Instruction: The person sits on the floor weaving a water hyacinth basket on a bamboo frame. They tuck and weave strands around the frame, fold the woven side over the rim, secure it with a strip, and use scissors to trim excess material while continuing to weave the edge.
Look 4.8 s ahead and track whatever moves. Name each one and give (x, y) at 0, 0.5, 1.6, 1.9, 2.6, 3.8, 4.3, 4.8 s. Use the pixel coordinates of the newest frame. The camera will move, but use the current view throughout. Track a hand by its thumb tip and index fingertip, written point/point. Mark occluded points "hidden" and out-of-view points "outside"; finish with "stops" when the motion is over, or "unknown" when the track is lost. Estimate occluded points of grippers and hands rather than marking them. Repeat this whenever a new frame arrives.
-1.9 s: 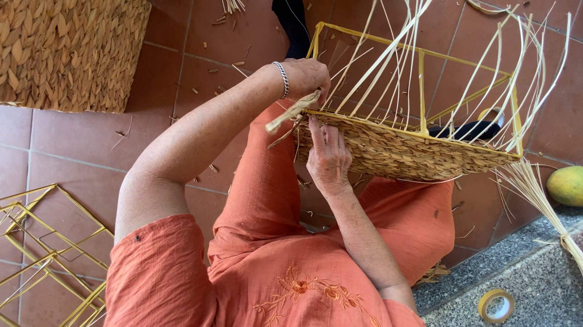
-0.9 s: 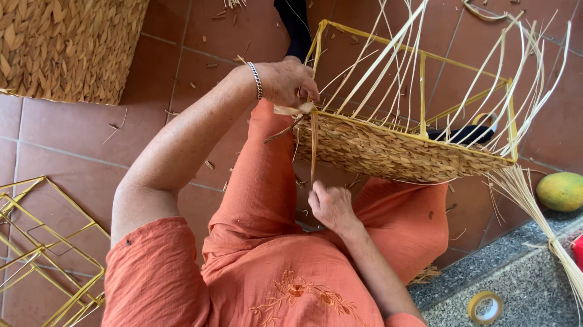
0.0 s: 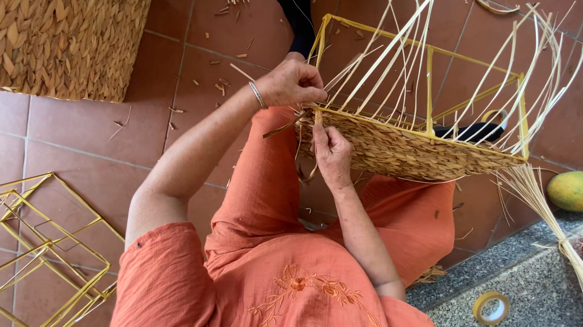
partly woven basket on yellow frame: (414, 116) (414, 116) (417, 120) (423, 123) (433, 127) (420, 119) stops
flat water hyacinth weaving strip: (318, 145) (317, 146) (440, 171) (392, 191) (343, 172) (328, 124) (327, 124) (324, 100)
left hand: (323, 96)/(318, 93) (316, 94)/(322, 88) (316, 105)/(326, 83) (318, 113)/(330, 78) (339, 128)/(345, 111) (324, 104)/(332, 94) (325, 109)/(336, 99) (329, 90)/(333, 92)
right hand: (315, 130)/(314, 141) (316, 147)/(317, 159) (446, 173)/(422, 162) (411, 182)/(391, 204) (352, 188)/(342, 221) (320, 144)/(321, 127) (320, 130)/(331, 122) (310, 163)/(316, 160)

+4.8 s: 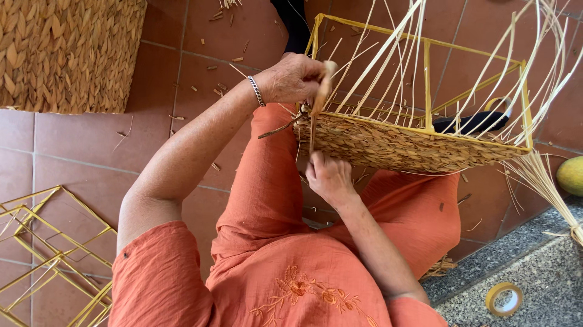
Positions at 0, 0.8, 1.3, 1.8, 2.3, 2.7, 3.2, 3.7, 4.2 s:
flat water hyacinth weaving strip: (320, 98) (317, 132) (334, 148) (370, 184) (397, 140) (395, 153) (351, 152) (344, 143) (318, 131)
left hand: (324, 88)/(328, 90) (313, 111)/(317, 95) (308, 118)/(317, 109) (322, 112)/(324, 94) (306, 105)/(316, 101) (327, 106)/(327, 91) (329, 106)/(340, 93) (328, 93)/(330, 87) (324, 107)/(331, 94)
right hand: (310, 162)/(316, 159) (309, 140)/(317, 131) (335, 156)/(343, 167) (373, 160)/(366, 154) (413, 140)/(412, 130) (400, 152)/(379, 160) (359, 139)/(345, 155) (351, 127)/(344, 126) (326, 139)/(330, 119)

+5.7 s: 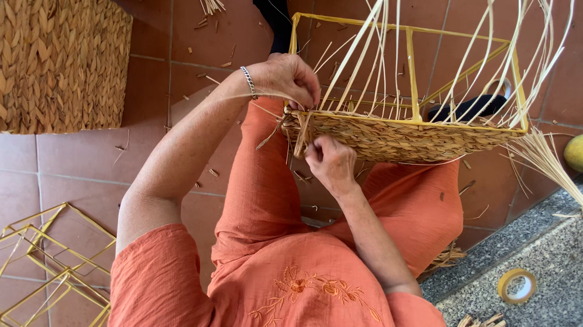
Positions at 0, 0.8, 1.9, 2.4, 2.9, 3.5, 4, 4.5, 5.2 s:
flat water hyacinth weaving strip: (304, 134) (307, 140) (371, 148) (346, 111) (333, 114) (330, 107) (330, 111) (330, 120) (329, 103)
left hand: (307, 103)/(315, 101) (305, 118)/(319, 98) (288, 103)/(309, 93) (318, 109)/(309, 71) (325, 90)/(327, 84) (328, 89)/(330, 87) (322, 102)/(327, 101) (325, 114)/(325, 103) (323, 113)/(329, 100)
right hand: (311, 145)/(317, 146) (305, 165)/(315, 142) (380, 130)/(373, 116) (354, 121)/(349, 133) (353, 115)/(337, 122) (327, 137)/(331, 123) (326, 137)/(331, 122) (325, 141)/(331, 124) (327, 122)/(335, 120)

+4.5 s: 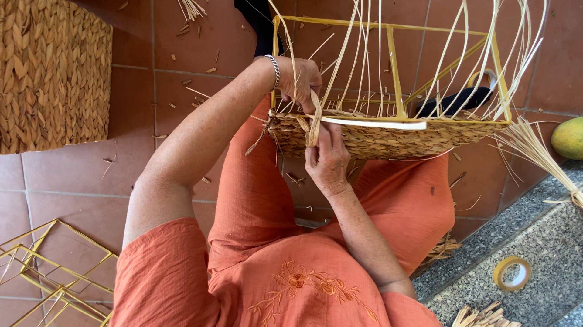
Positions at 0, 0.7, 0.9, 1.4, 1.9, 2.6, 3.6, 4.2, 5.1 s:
flat water hyacinth weaving strip: (315, 120) (313, 103) (311, 102) (311, 95) (318, 145) (313, 131) (345, 170) (336, 121) (342, 113)
left hand: (310, 115)/(309, 103) (308, 113)/(313, 100) (310, 113)/(312, 102) (316, 91)/(317, 92) (292, 112)/(312, 109) (311, 110)/(308, 109) (284, 92)/(307, 76) (309, 95)/(314, 67) (308, 108)/(308, 98)
right hand: (312, 141)/(316, 124) (311, 122)/(319, 120) (312, 124)/(318, 121) (312, 130)/(317, 135) (326, 180)/(326, 169) (310, 133)/(314, 142) (355, 153)/(349, 137) (345, 121)/(337, 142) (317, 132)/(316, 119)

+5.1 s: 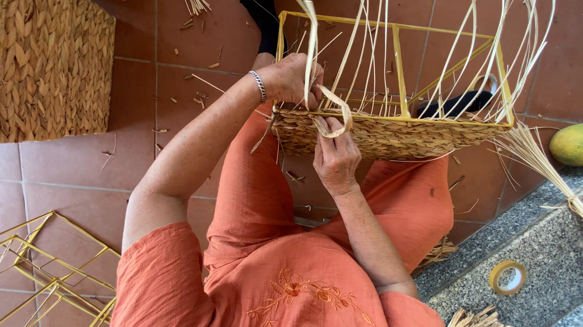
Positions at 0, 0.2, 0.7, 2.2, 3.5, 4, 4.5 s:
flat water hyacinth weaving strip: (346, 114) (349, 112) (346, 106) (309, 144) (343, 114) (341, 98) (343, 101)
left hand: (312, 107)/(312, 97) (312, 112)/(314, 102) (314, 110)/(322, 100) (314, 120)/(320, 107) (316, 92)/(312, 69) (322, 90)/(327, 81) (328, 109)/(330, 99)
right hand: (320, 132)/(320, 118) (320, 134)/(320, 119) (319, 127)/(325, 119) (307, 130)/(311, 137) (346, 125)/(338, 138) (359, 117)/(339, 118) (329, 138)/(333, 123)

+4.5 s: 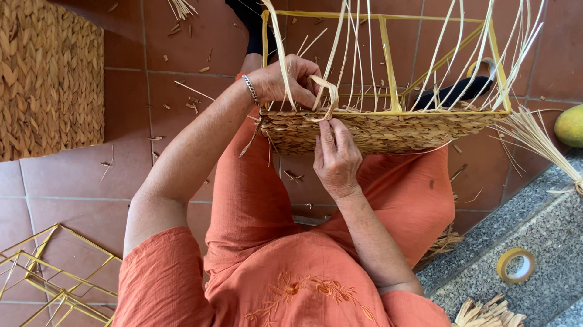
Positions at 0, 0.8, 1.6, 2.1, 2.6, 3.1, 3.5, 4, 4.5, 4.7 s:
flat water hyacinth weaving strip: (332, 95) (328, 103) (332, 140) (322, 125) (322, 136) (333, 162) (333, 104) (329, 104) (329, 108) (332, 108)
left hand: (319, 104)/(320, 94) (319, 109)/(323, 105) (304, 112)/(323, 113) (310, 115)/(319, 114) (320, 99)/(316, 104) (312, 77)/(324, 84) (328, 94)/(311, 57) (325, 91)/(330, 87) (321, 109)/(322, 101) (320, 111)/(322, 102)
right hand: (321, 134)/(324, 118) (318, 123)/(330, 117) (344, 166)/(351, 158) (320, 123)/(329, 129) (319, 133)/(324, 137) (337, 143)/(333, 128) (340, 116)/(337, 132) (340, 119)/(337, 115) (327, 132)/(329, 120) (328, 131)/(329, 118)

